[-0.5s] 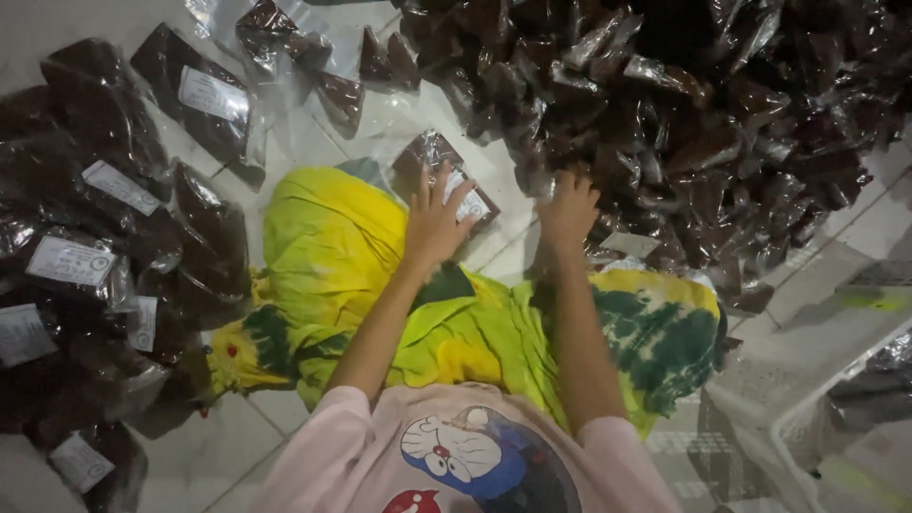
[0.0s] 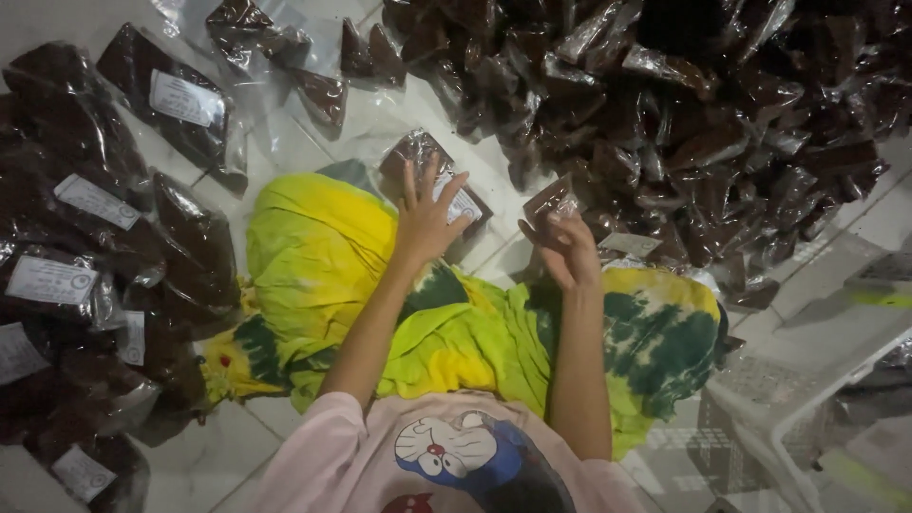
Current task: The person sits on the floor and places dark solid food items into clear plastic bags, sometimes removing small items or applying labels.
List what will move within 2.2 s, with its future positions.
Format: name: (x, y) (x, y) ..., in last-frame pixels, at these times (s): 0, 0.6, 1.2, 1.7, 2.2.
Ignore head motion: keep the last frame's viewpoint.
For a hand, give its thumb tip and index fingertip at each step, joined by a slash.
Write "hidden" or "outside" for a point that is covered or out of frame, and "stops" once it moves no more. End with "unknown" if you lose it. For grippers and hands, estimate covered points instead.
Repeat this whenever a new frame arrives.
small wrapped dark brown food piece: (550, 204) (546, 247) hidden hidden hidden
small wrapped dark brown food piece: hidden (580, 163) (529, 223) (523, 237) (537, 232)
left hand: (468, 216)/(466, 176) (467, 213)/(465, 173) (469, 209)/(466, 170) (465, 205)/(466, 164) (498, 259)/(492, 211)
right hand: (552, 217)/(562, 217) (570, 190)/(594, 167) (533, 239)/(546, 242) (522, 236)/(533, 221) (548, 225)/(552, 212)

